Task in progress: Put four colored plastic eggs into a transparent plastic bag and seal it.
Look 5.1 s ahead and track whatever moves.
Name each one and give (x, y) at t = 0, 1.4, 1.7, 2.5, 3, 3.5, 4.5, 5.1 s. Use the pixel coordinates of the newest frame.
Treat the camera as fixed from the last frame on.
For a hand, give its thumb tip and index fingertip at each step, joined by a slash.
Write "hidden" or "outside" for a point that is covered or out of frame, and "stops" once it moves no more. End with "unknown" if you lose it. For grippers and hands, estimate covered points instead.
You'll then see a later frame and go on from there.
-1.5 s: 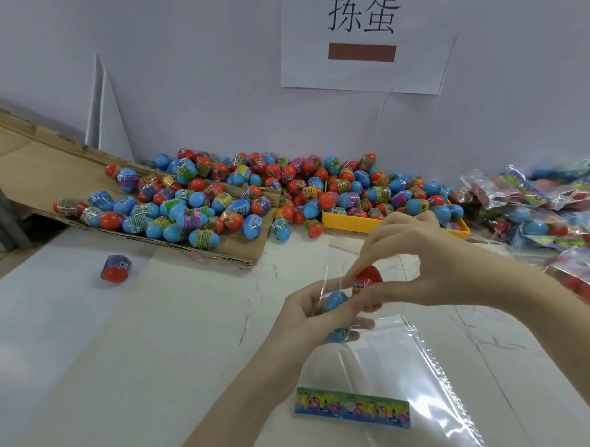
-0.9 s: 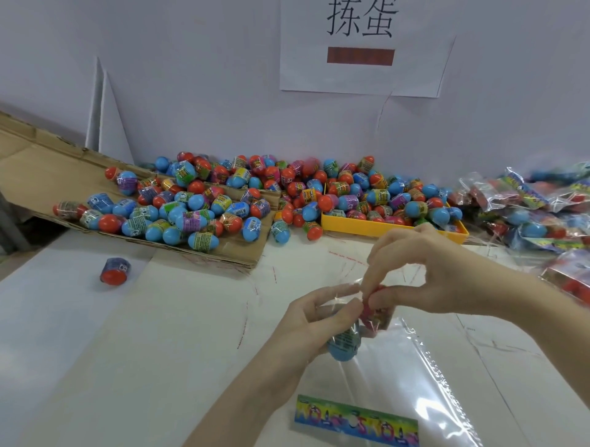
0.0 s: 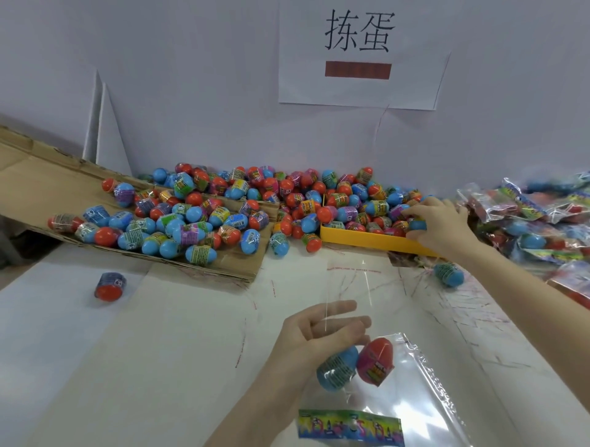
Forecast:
clear plastic bag with colorful header: (354, 355) (359, 364) (360, 364) (360, 365) (360, 371) (357, 366) (359, 371) (358, 373)
blue egg with green label: (337, 369) (341, 371) (342, 374) (343, 378) (343, 382) stops
red egg with pink label: (375, 360) (379, 365) (380, 367) (381, 372) (381, 379) (378, 376) (382, 385) (379, 382)
blue egg with yellow label: (418, 226) (385, 258) (368, 272) (352, 307) (346, 338) (342, 336) (345, 343) (344, 341)
blue egg with olive label: hidden hidden hidden hidden hidden (450, 226) (376, 277) (378, 334)
left hand: (364, 335)/(361, 307) (370, 335)/(370, 306) (375, 337)/(370, 308) (377, 335)/(370, 311) (375, 339)/(367, 306) (374, 336)/(367, 307) (380, 350)/(376, 318) (369, 335)/(368, 312)
right hand: (405, 230)/(401, 207) (361, 283)/(356, 239) (346, 298)/(341, 258) (358, 299)/(334, 290) (404, 194)/(399, 188) (441, 225)/(439, 194) (373, 311)/(370, 259) (375, 302)/(354, 309)

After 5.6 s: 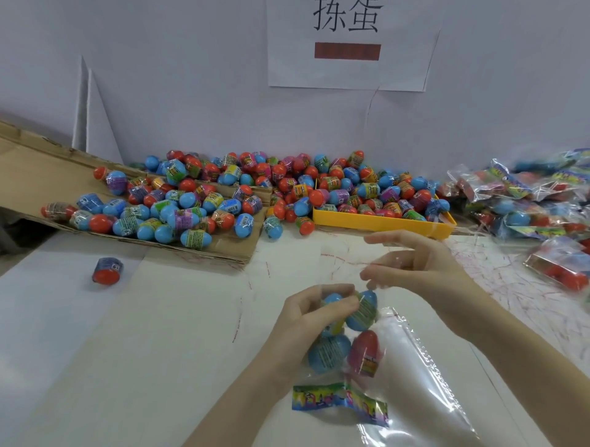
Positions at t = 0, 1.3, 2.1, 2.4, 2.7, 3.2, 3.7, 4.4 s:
clear plastic bag with colorful header: (346, 341) (337, 352) (338, 353) (338, 355) (338, 356) (337, 355) (338, 359) (336, 362)
blue egg with green label: (329, 353) (320, 365) (322, 367) (323, 369) (322, 371) (321, 368) (321, 372) (321, 375)
red egg with pink label: (365, 353) (352, 357) (354, 358) (357, 361) (356, 362) (356, 362) (359, 370) (356, 370)
blue egg with yellow label: (333, 314) (325, 324) (327, 325) (329, 327) (329, 329) (328, 328) (328, 332) (330, 335)
blue egg with olive label: (362, 311) (345, 316) (346, 318) (350, 319) (350, 320) (352, 321) (355, 327) (352, 327)
left hand: (364, 303)/(364, 288) (325, 279)/(339, 278) (322, 276)/(339, 279) (321, 278)/(341, 274) (324, 281)/(345, 278) (328, 275)/(348, 279) (320, 272)/(338, 276) (322, 281)/(338, 285)
right hand: (366, 274)/(359, 237) (312, 261)/(314, 266) (327, 264)/(325, 256) (324, 274)/(321, 269) (321, 264)/(316, 267) (331, 272)/(328, 266) (330, 261)/(333, 263) (323, 276)/(326, 276)

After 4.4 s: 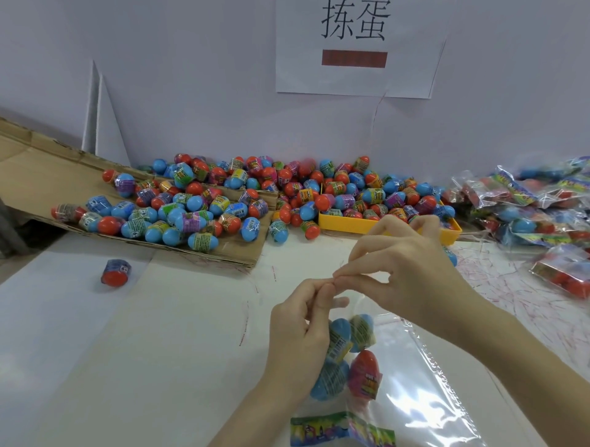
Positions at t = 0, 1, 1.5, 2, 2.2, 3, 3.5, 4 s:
clear plastic bag with colorful header: (345, 367) (349, 367) (358, 366) (352, 367) (354, 367) (363, 353) stops
blue egg with green label: (329, 380) (332, 383) (338, 379) (334, 380) (335, 375) (346, 362) (346, 359) (345, 356)
red egg with pink label: (364, 375) (367, 377) (375, 368) (369, 371) (371, 366) (380, 353) stops
blue egg with yellow label: (338, 340) (339, 342) (339, 338) (334, 339) (332, 335) (341, 328) (338, 321) (338, 318)
blue egg with olive label: (360, 333) (361, 334) (364, 327) (359, 329) (361, 325) (369, 315) stops
left hand: (331, 286)/(346, 290) (331, 284)/(342, 287) (324, 279)/(338, 278) (314, 277)/(333, 280) (311, 275)/(334, 278) (348, 309)/(347, 293) (334, 292)/(335, 287) (321, 294)/(328, 296)
right hand: (332, 281)/(334, 281) (351, 257)/(356, 270) (492, 238)/(480, 235) (511, 228)/(476, 181) (426, 250)/(406, 222) (386, 295)/(367, 267) (394, 298)/(372, 290) (399, 304)/(384, 293)

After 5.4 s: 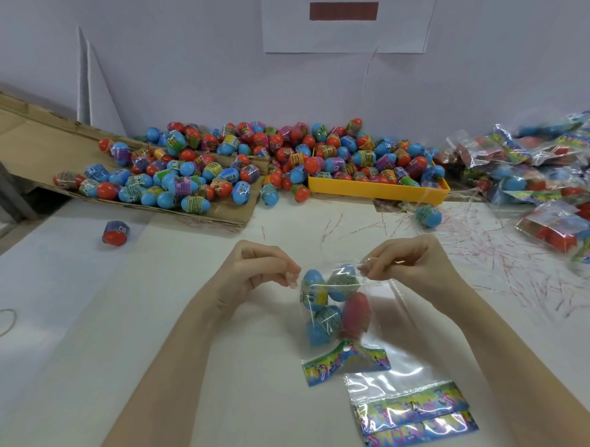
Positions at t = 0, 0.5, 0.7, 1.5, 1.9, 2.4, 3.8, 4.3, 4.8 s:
clear plastic bag with colorful header: (338, 318) (342, 317) (345, 318) (531, 109) hidden hidden hidden hidden hidden
red egg with pink label: (356, 315) (358, 314) (359, 314) (516, 103) hidden hidden hidden hidden hidden
clear plastic bag with colorful header: (389, 348) (389, 348) (389, 348) (389, 348) (382, 338) (381, 343) (354, 301) (350, 284) (344, 285)
left hand: (289, 274)/(302, 280) (307, 295)/(306, 276) (308, 297)/(308, 276) (294, 244)/(294, 228) (367, 336)/(362, 307) (360, 326)/(352, 284) (360, 281)/(351, 276) (353, 263)/(351, 233) (332, 253)/(344, 243)
right hand: (373, 276)/(370, 279) (388, 270)/(377, 276) (331, 261)/(332, 231) (513, 152)/(472, 156) (371, 335)/(358, 301) (376, 333)/(361, 311) (374, 262)/(360, 259) (339, 239)/(344, 236) (362, 224)/(355, 197)

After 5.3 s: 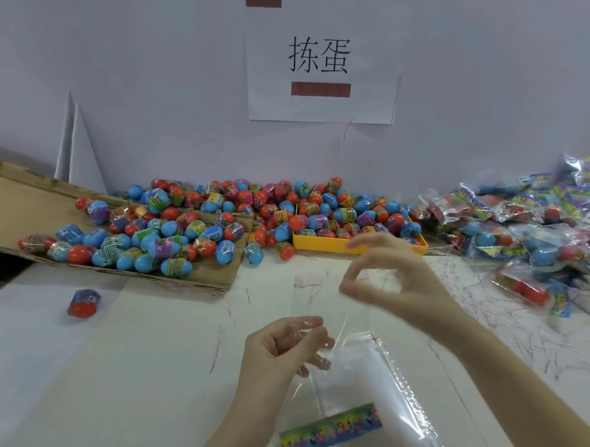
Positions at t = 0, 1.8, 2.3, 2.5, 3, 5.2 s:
clear plastic bag with colorful header: (329, 364) (336, 340) (335, 364) (336, 362) (335, 376) (342, 381)
blue egg with blue label: hidden hidden (319, 244) (348, 236) (340, 298) (326, 386)
blue egg with purple label: hidden (288, 305) (288, 305) (288, 305) (288, 305) (284, 261)
left hand: (330, 334)/(332, 320) (338, 341)/(341, 335) (340, 342)/(333, 335) (330, 333)/(328, 323) (348, 332)/(331, 315) (357, 336)/(337, 318)
right hand: (340, 289)/(337, 284) (267, 276)/(264, 262) (314, 252)/(301, 224) (355, 232)/(338, 218) (336, 300)/(324, 273) (278, 255)/(278, 242)

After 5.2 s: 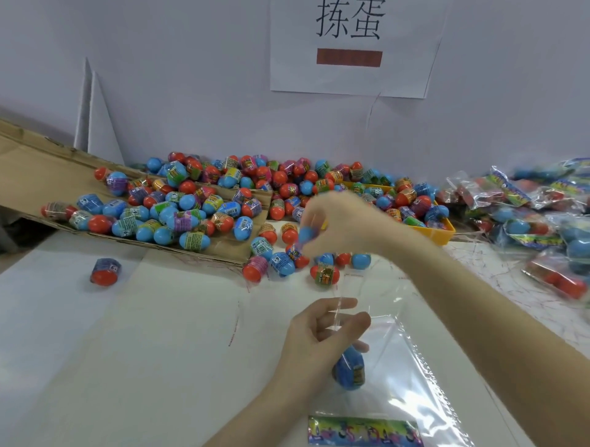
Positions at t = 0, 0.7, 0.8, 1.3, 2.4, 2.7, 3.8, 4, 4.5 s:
clear plastic bag with colorful header: (366, 364) (364, 357) (362, 358) (367, 360) (361, 356) (362, 346) (357, 348) stops
blue egg with blue label: (348, 368) (346, 364) (343, 366) (351, 356) (344, 353) (343, 348) (342, 360) (341, 362) (336, 367)
blue egg with purple label: (305, 240) (371, 320) (367, 334) (379, 331) (376, 351) (375, 348) (373, 357) (372, 357) (366, 361)
red egg with green label: (324, 274) (324, 274) (324, 274) (324, 274) (347, 225) (364, 252) (349, 317) (347, 318) (337, 319)
red egg with orange label: (343, 257) (343, 257) (343, 257) (343, 257) (343, 257) (343, 257) (340, 251) (344, 243) (356, 267)
left hand: (384, 319)/(361, 300) (363, 316)/(364, 298) (362, 316)/(364, 298) (381, 355)/(367, 290) (370, 367)/(359, 304) (369, 359)/(364, 303) (375, 342)/(369, 313) (372, 340)/(368, 314) (364, 343)/(357, 321)
right hand: (300, 233)/(300, 219) (369, 307)/(354, 305) (359, 311)/(353, 313) (359, 365)/(358, 343) (331, 240)/(332, 223) (359, 260)/(358, 239) (339, 254)/(329, 234) (339, 246)/(330, 228) (358, 258)/(332, 251)

